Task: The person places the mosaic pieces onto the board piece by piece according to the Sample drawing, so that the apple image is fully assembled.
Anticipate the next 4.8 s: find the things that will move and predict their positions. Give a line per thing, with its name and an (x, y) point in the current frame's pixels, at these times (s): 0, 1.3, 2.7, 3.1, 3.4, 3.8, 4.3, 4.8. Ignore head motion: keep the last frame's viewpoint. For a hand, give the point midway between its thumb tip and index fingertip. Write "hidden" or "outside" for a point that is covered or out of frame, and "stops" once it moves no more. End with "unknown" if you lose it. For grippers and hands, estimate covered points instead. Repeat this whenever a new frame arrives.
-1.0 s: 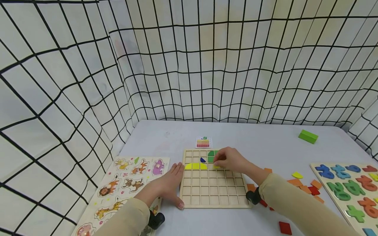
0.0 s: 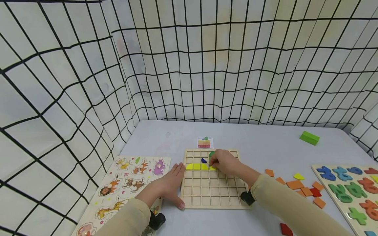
yellow square tile: (285, 212) (285, 212) (231, 167) (222, 166) stops
right hand: (204, 166) (270, 194) (225, 164) (216, 162) (214, 164) (220, 162) (279, 163) (286, 173)

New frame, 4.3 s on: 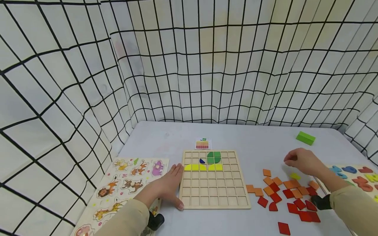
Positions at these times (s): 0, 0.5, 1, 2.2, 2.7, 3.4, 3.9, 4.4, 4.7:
yellow quarter-circle tile: (295, 176) (294, 173) (258, 158) (226, 167) stops
orange square tile: (267, 172) (267, 172) (267, 172) (267, 172) (267, 172) (267, 172) (267, 172) (267, 172) (248, 167)
right hand: (276, 163) (283, 172) (243, 159) (218, 166) (229, 163) (262, 169) (262, 171) (256, 171) (239, 167)

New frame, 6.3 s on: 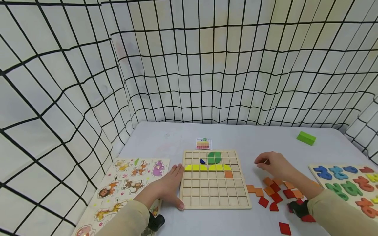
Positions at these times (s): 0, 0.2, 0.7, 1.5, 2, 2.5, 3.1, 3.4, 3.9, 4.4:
orange square tile: (296, 183) (296, 183) (295, 183) (270, 168) (231, 181) stops
orange square tile: (315, 185) (315, 185) (315, 185) (315, 185) (315, 185) (315, 185) (315, 185) (315, 185) (313, 183) (278, 165)
right hand: (248, 166) (269, 168) (285, 181) (260, 170) (224, 178) (222, 180) (276, 168) (300, 179) (300, 182) (267, 168)

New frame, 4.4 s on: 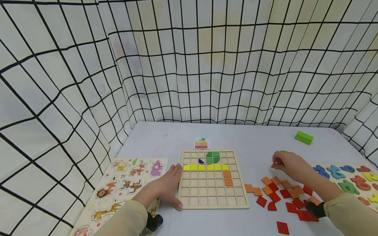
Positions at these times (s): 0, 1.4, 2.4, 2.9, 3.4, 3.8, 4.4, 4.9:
orange square tile: (275, 165) (219, 175) stops
orange square tile: (314, 200) (314, 200) (314, 200) (307, 194) (300, 188) (243, 176) (221, 181) (220, 182)
right hand: (265, 168) (211, 173) (291, 184) unknown

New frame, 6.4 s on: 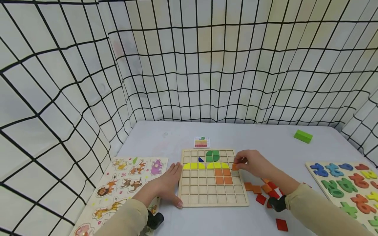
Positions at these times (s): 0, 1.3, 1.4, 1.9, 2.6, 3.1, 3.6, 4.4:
orange square tile: (236, 167) (210, 173) stops
orange square tile: (249, 186) (249, 186) (249, 186) (249, 186) (232, 176) (211, 180) stops
right hand: (227, 167) (216, 167) (225, 167) (242, 180) (225, 175) (203, 178) (203, 178) (264, 173)

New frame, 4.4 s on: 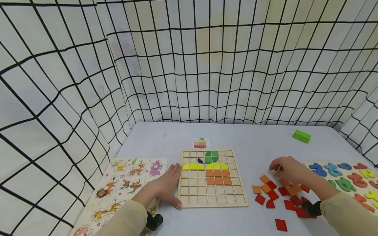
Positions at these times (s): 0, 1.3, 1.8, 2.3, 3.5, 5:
orange square tile: (285, 182) (231, 164) (203, 172) stops
orange square tile: (297, 187) (297, 187) (297, 187) (297, 187) (296, 187) (202, 180)
right hand: (263, 173) (221, 164) (194, 170) (194, 173) (284, 185) (193, 177)

